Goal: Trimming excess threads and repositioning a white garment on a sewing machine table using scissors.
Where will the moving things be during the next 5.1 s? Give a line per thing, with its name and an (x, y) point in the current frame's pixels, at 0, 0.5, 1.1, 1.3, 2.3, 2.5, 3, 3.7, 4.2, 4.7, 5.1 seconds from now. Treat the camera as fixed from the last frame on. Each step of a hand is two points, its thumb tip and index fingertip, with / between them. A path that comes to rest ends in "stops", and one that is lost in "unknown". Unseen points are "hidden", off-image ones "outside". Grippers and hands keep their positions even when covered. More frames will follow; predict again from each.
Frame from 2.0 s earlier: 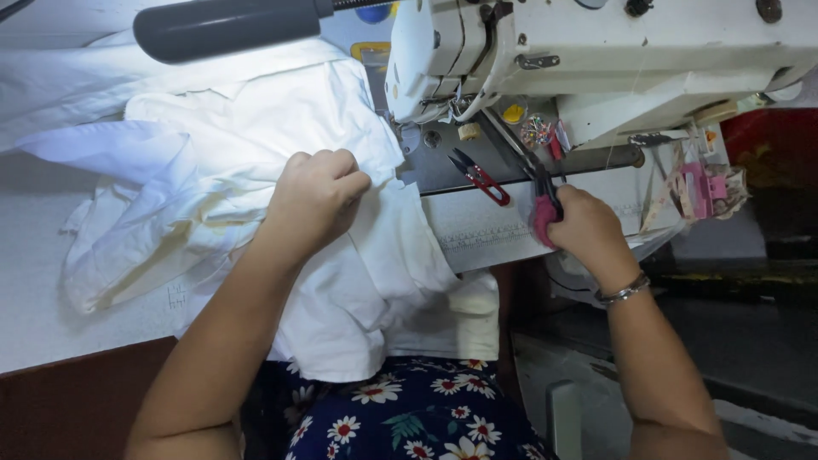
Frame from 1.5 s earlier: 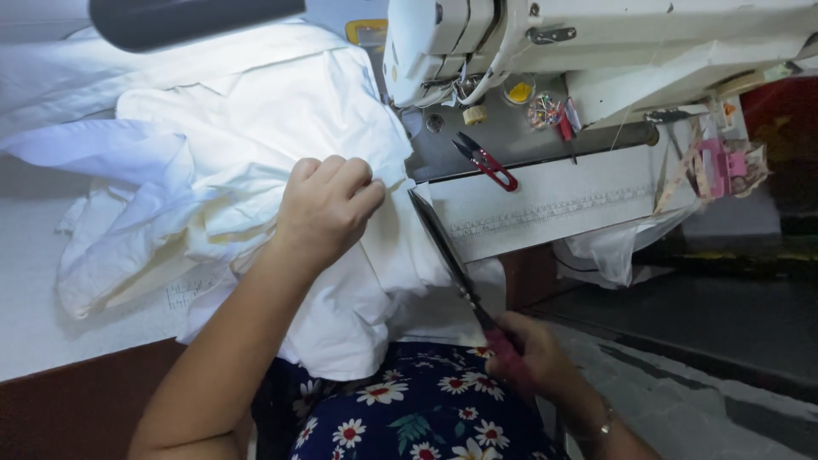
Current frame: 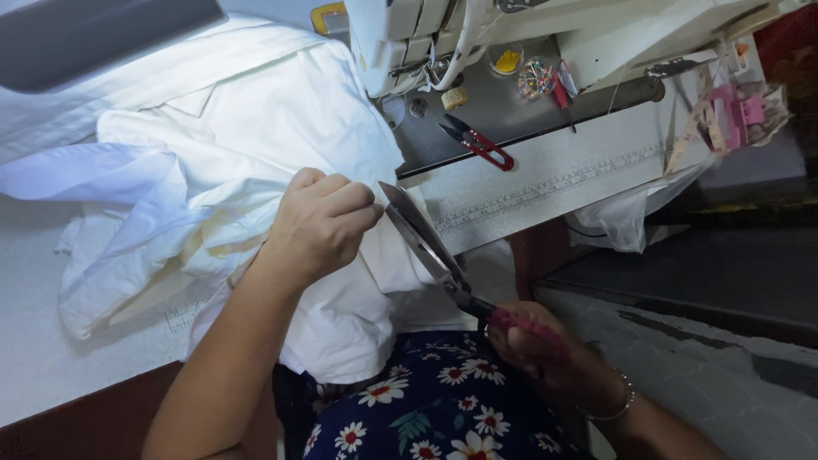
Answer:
white garment: (272, 204) (273, 203) (275, 206) (277, 215) (287, 209) (294, 208) (297, 207) (301, 208) (297, 216) (280, 227) (275, 230)
left hand: (361, 192)/(364, 220) (366, 198)/(379, 210) (385, 221)/(384, 231) (389, 253)/(392, 264) (375, 161)/(379, 178) (376, 177)/(382, 180) (367, 178)/(367, 169) (374, 162)/(386, 176) (372, 199)/(374, 202) (365, 209)/(368, 214) (358, 216)/(351, 223)
right hand: (513, 336)/(516, 353) (475, 360)/(496, 353) (488, 351)/(496, 355) (486, 350)/(495, 354) (471, 328)/(492, 339) (472, 331)/(498, 345) (478, 322)/(496, 336) (485, 325)/(496, 338) (480, 342)/(485, 338) (483, 354)/(489, 347) (479, 353)/(491, 339)

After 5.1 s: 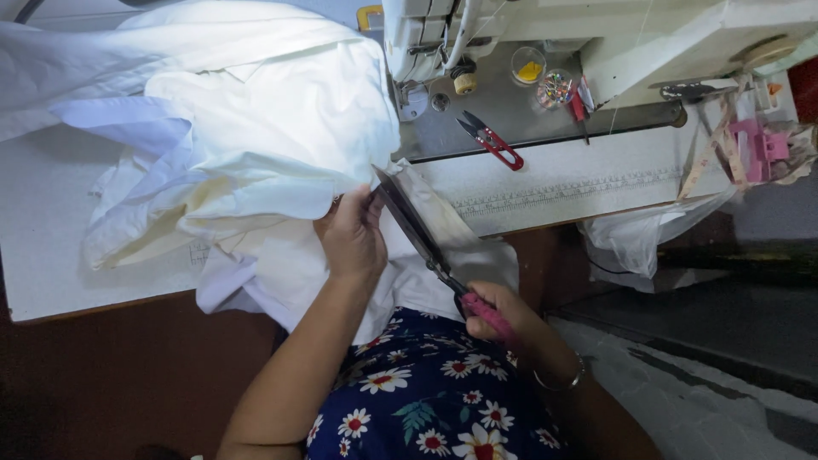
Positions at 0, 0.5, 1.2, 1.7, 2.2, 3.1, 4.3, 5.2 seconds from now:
large scissors with pink and black handles: (441, 268) (443, 263) (438, 266) (420, 261) (421, 264) (493, 277) (555, 150) (553, 148)
left hand: (364, 181)/(356, 185) (361, 149)/(362, 161) (360, 174)/(342, 149) (362, 169)/(355, 154) (354, 179)/(346, 152) (343, 220)/(355, 240) (368, 126)/(368, 93) (351, 118)/(360, 103)
right hand: (459, 329)/(474, 320) (458, 305)/(472, 311) (457, 315)/(468, 317) (433, 306)/(449, 310) (426, 313)/(448, 315) (505, 344)/(524, 331) (545, 202)/(556, 175) (426, 220)/(428, 201)

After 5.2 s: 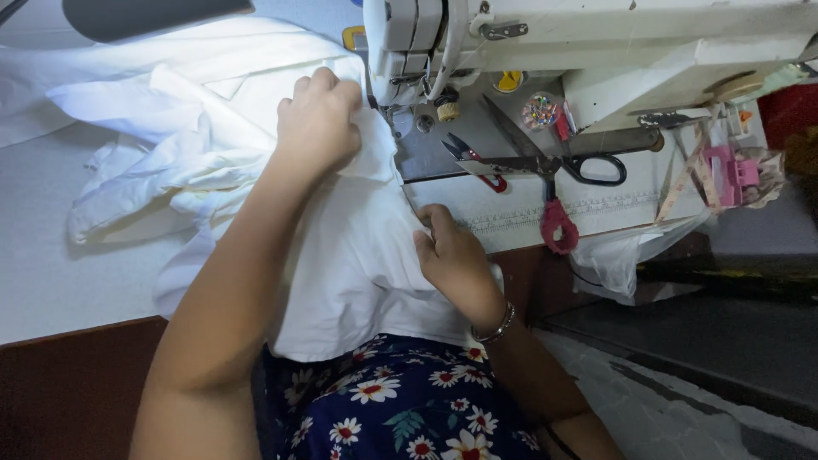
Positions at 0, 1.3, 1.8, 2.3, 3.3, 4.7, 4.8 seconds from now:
left hand: (344, 131)/(353, 117) (370, 174)/(366, 172) (365, 170)/(369, 171) (374, 167)/(381, 144) (366, 130)/(347, 122) (382, 178)/(380, 146) (381, 180)/(377, 152)
right hand: (418, 236)/(420, 217) (414, 210)/(396, 183) (412, 217)/(390, 186) (410, 221)/(392, 190) (408, 228)/(394, 196) (410, 216)/(392, 179) (411, 216)/(393, 179)

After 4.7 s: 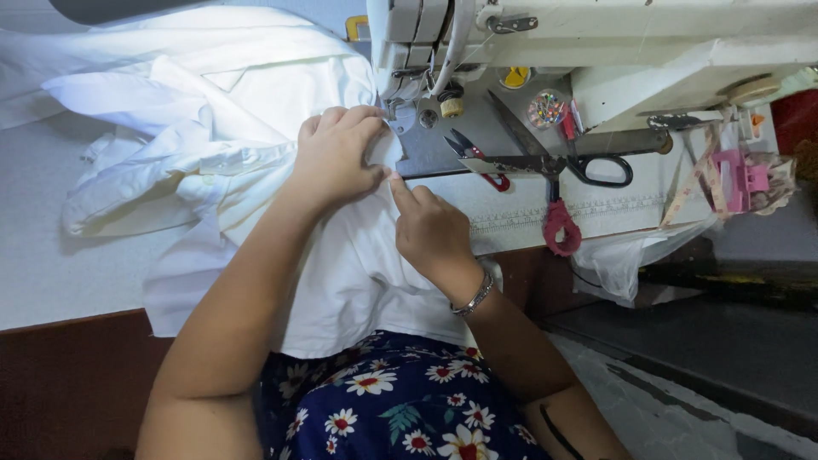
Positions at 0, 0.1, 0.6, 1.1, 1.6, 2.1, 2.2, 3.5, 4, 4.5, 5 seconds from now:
white garment: (281, 179) (284, 177) (282, 177) (282, 177) (284, 165) (283, 139) (287, 131) (277, 147) (279, 143) (263, 137) (264, 151)
left hand: (383, 172)/(381, 139) (382, 174)/(379, 145) (380, 171)/(374, 167) (388, 169)/(368, 130) (378, 109)/(362, 92) (362, 66)/(374, 53) (364, 57)/(380, 44) (374, 179)/(380, 134) (379, 163)/(385, 126) (374, 164)/(382, 129) (375, 168)/(383, 131)
right hand: (410, 212)/(393, 173) (411, 211)/(394, 173) (413, 211)/(398, 183) (412, 213)/(394, 171) (411, 208)/(396, 163) (412, 170)/(401, 127) (409, 162)/(398, 122) (460, 228)/(454, 201) (418, 309)/(405, 274) (389, 323)/(376, 316) (410, 274)/(403, 259)

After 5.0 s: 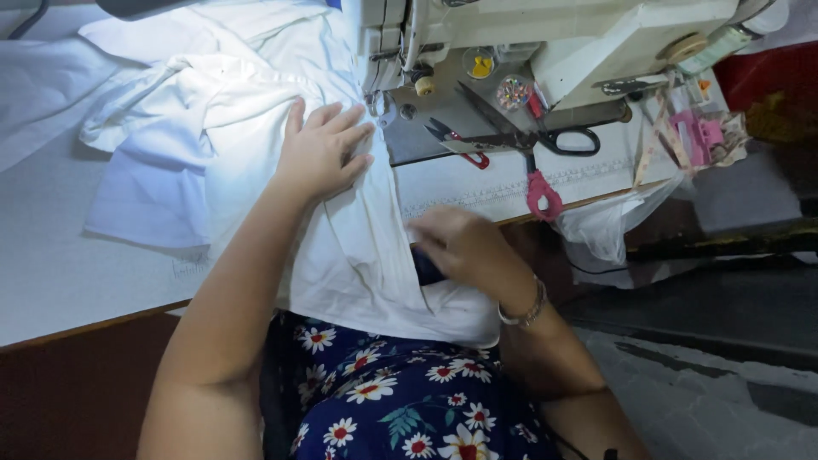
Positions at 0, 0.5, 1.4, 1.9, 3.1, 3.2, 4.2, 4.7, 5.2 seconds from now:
left hand: (367, 160)/(371, 126) (370, 155)/(371, 123) (369, 154)/(372, 125) (372, 149)/(370, 121) (369, 152)/(373, 121) (370, 152)/(371, 121) (382, 181)/(372, 119) (372, 169)/(372, 130) (370, 173)/(374, 128)
right hand: (410, 241)/(402, 231) (477, 129)/(480, 119) (646, 24)/(634, 15) unknown

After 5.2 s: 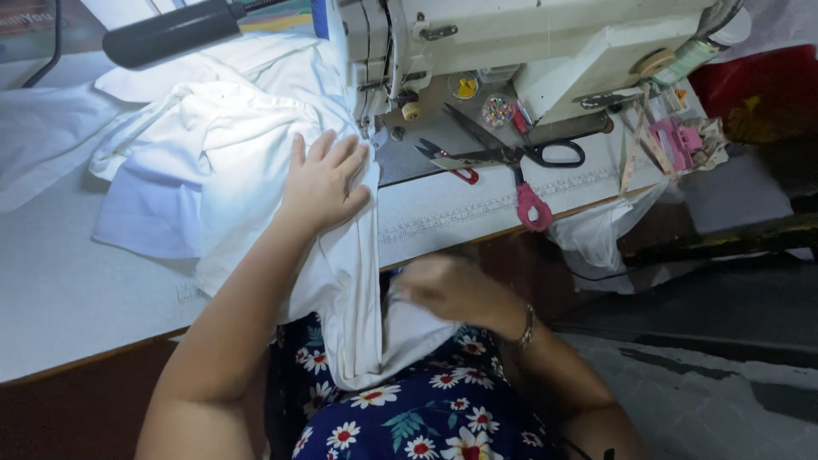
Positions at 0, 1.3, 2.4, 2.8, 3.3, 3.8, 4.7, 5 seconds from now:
white garment: (266, 181) (262, 180) (267, 182) (271, 181) (273, 178) (277, 178) stops
left hand: (364, 191)/(366, 148) (370, 175)/(363, 144) (371, 170)/(363, 148) (371, 173)/(369, 153) (383, 181)/(369, 155) (385, 176)/(370, 152) (389, 175)/(374, 151) (391, 187)/(375, 159)
right hand: (404, 298)/(403, 293) (385, 150)/(370, 139) (433, 174)/(421, 157) (576, 118)/(593, 91) (587, 122)/(595, 93) (587, 122)/(593, 94) (586, 117)/(576, 114) (586, 118)/(577, 115)

